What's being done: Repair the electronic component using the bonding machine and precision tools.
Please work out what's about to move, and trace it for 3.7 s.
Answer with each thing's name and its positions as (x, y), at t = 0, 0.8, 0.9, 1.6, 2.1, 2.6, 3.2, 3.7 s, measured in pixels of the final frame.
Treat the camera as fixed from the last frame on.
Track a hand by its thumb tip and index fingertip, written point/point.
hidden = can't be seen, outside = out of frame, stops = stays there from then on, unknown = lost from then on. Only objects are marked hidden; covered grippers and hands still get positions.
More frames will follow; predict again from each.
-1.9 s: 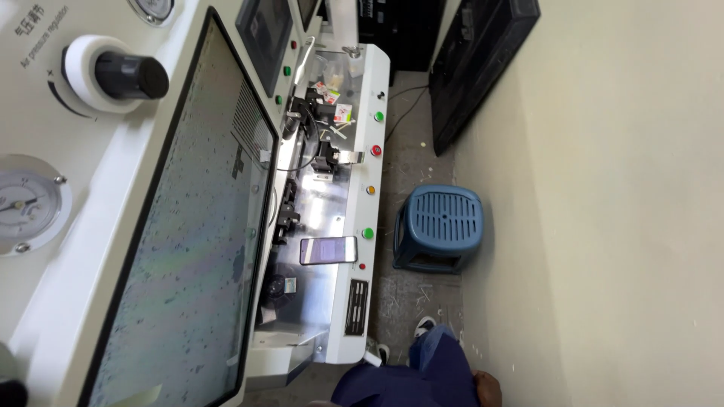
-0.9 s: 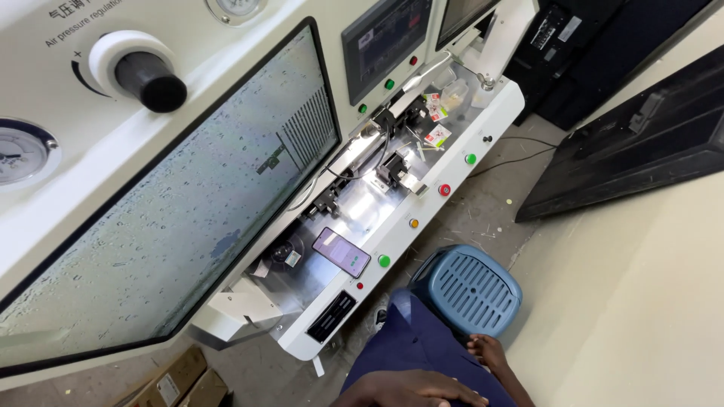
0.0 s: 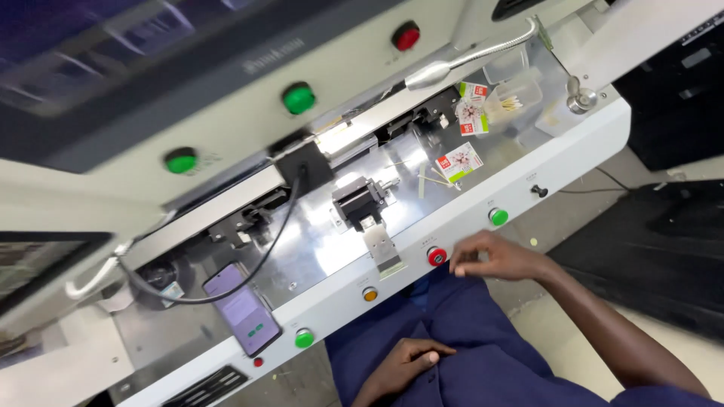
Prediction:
cotton swab: hidden (595, 115) (612, 111) (591, 114) (368, 138) (351, 137) (354, 131) (356, 126)
left hand: (440, 354)/(454, 352) (393, 318)/(399, 311) unknown
right hand: (454, 272)/(452, 275) (599, 124)/(597, 115) (623, 119)/(619, 113) (596, 113)/(593, 101) (367, 142)/(360, 139) (349, 138)/(362, 145) (356, 129)/(353, 132) (368, 127)/(353, 125)

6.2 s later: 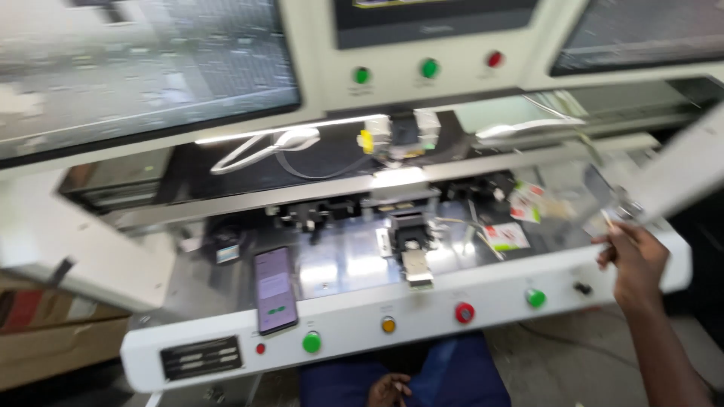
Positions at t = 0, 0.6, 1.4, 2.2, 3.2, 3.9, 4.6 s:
cotton swab: (609, 224) (619, 203) (409, 173) (422, 184) hidden hidden hidden
hinged metal clamp plate with flex film: (416, 267) (416, 267) (416, 267) (416, 267) (409, 262) (399, 209) (398, 205)
left hand: (401, 381)/(408, 378) (395, 383)/(401, 381) (403, 380)/(410, 379) (390, 390)/(399, 389) (402, 267)/(403, 254) (396, 220)/(392, 215) (404, 219)/(391, 224)
right hand: (605, 224)/(603, 219) (627, 206)/(624, 198) (401, 175)/(398, 173) (415, 177)/(411, 176) (416, 268)/(409, 256) (405, 199)/(405, 200) (407, 194)/(412, 194)

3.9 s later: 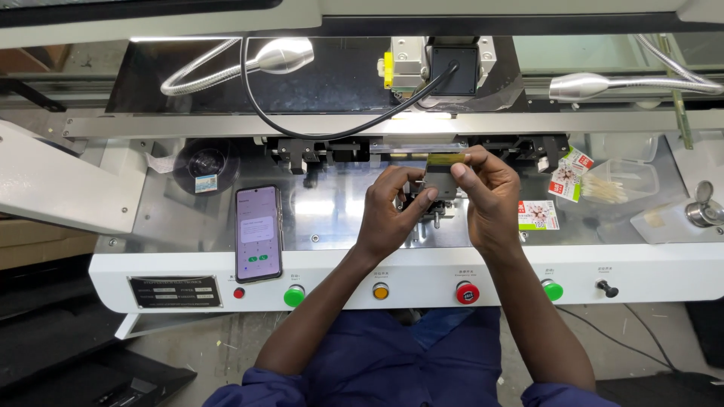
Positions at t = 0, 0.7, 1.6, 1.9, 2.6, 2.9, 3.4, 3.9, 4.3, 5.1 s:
right hand: (454, 165)/(453, 164) (459, 159)/(464, 159) (443, 157)/(443, 155) (444, 158)/(445, 160) (445, 157)/(446, 161) (444, 156)/(446, 161) (470, 144)/(466, 139) (444, 153)/(444, 155) stops

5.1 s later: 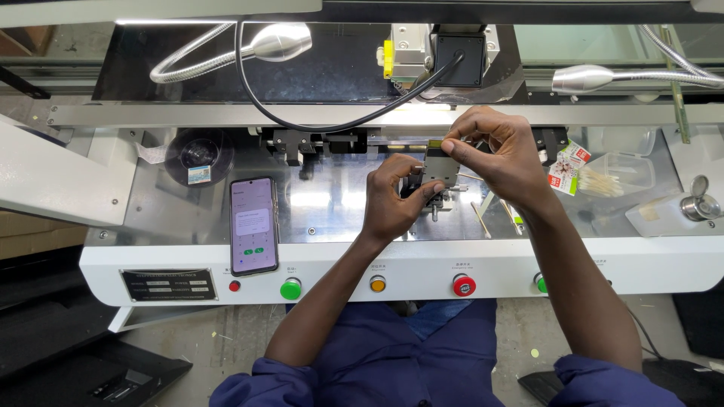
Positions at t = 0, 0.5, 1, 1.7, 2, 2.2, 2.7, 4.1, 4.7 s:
right hand: (443, 144)/(443, 146) (444, 143)/(442, 143) (468, 133)/(462, 130) (441, 142)/(440, 145) (441, 142)/(440, 145) (439, 142)/(439, 145) (471, 137)/(464, 134) (446, 135)/(443, 139) (446, 135)/(441, 138)

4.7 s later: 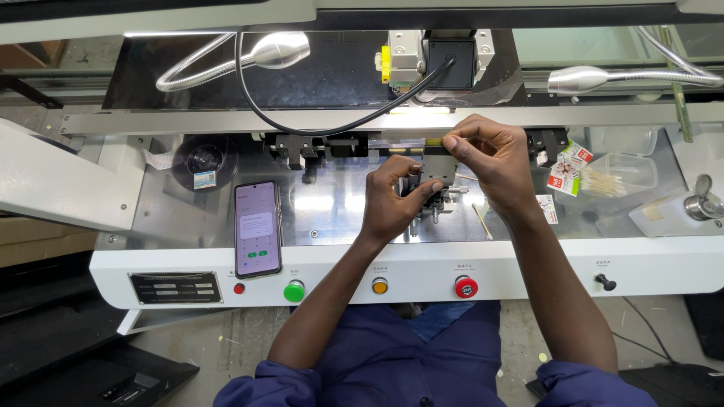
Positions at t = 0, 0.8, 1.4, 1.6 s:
hinged metal clamp plate with flex film: (439, 162) (436, 145) (440, 155) (444, 161)
left hand: (443, 182)/(428, 176) (448, 157)/(427, 167) (409, 122)/(398, 115) (438, 102)/(405, 79)
right hand: (444, 137)/(440, 141) (446, 157)/(434, 160) (452, 164)/(442, 173) (454, 166)/(444, 175)

